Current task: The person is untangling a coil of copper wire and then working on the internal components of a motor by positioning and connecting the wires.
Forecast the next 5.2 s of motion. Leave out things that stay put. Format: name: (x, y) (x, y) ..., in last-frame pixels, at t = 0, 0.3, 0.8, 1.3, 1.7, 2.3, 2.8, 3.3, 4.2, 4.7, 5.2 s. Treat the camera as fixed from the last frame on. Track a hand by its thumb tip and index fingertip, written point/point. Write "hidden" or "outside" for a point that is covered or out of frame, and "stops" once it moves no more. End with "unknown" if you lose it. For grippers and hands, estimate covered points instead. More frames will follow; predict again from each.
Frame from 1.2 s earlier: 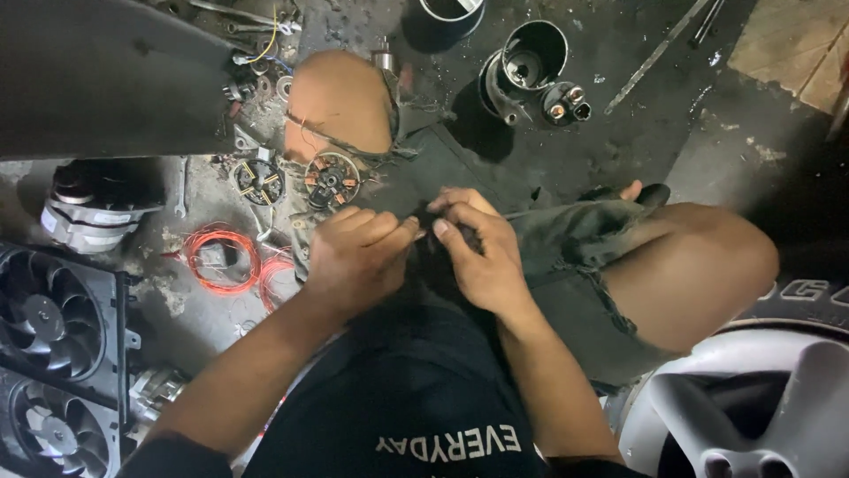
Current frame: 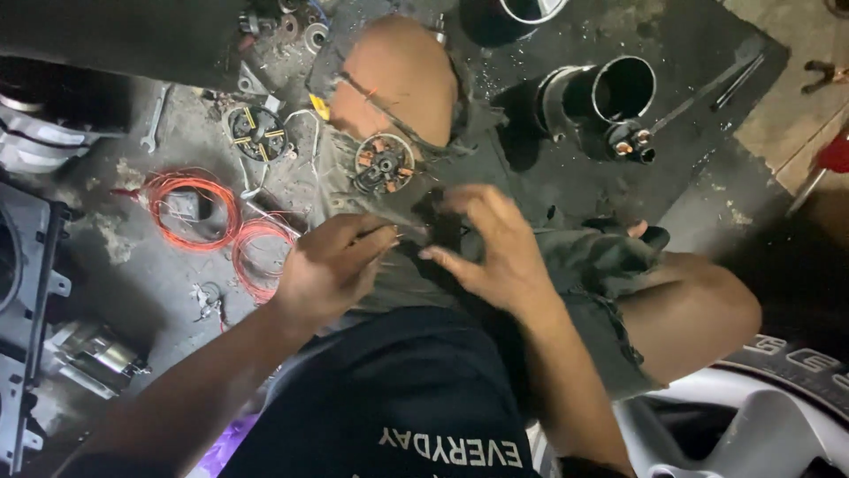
round motor brush holder assembly with copper parts: (383, 165) (379, 166) (381, 173) (379, 172) (380, 171) (375, 171) (375, 174) (378, 172) (382, 186) (381, 184) (391, 190)
short thin copper wire: (407, 235) (379, 215) (369, 197) (383, 195) hidden hidden hidden hidden hidden hidden hidden
left hand: (379, 248)/(395, 236) (351, 232)/(377, 213) (353, 217)/(371, 189) (375, 220)/(379, 198) (382, 225)/(382, 205) (376, 221)/(379, 207) (378, 225)/(379, 216) (368, 220)/(369, 202) (368, 215)/(373, 224) (368, 230)/(370, 237) (364, 233)/(366, 232)
right hand: (429, 247)/(436, 209) (406, 197)/(385, 152) (395, 207)/(397, 172) (391, 196)/(371, 165) (386, 191)/(365, 170) (385, 200)/(375, 175) (386, 197)/(367, 179) (389, 190)/(369, 176) (398, 192)/(423, 145) (386, 195)/(392, 165) (384, 216)/(383, 176)

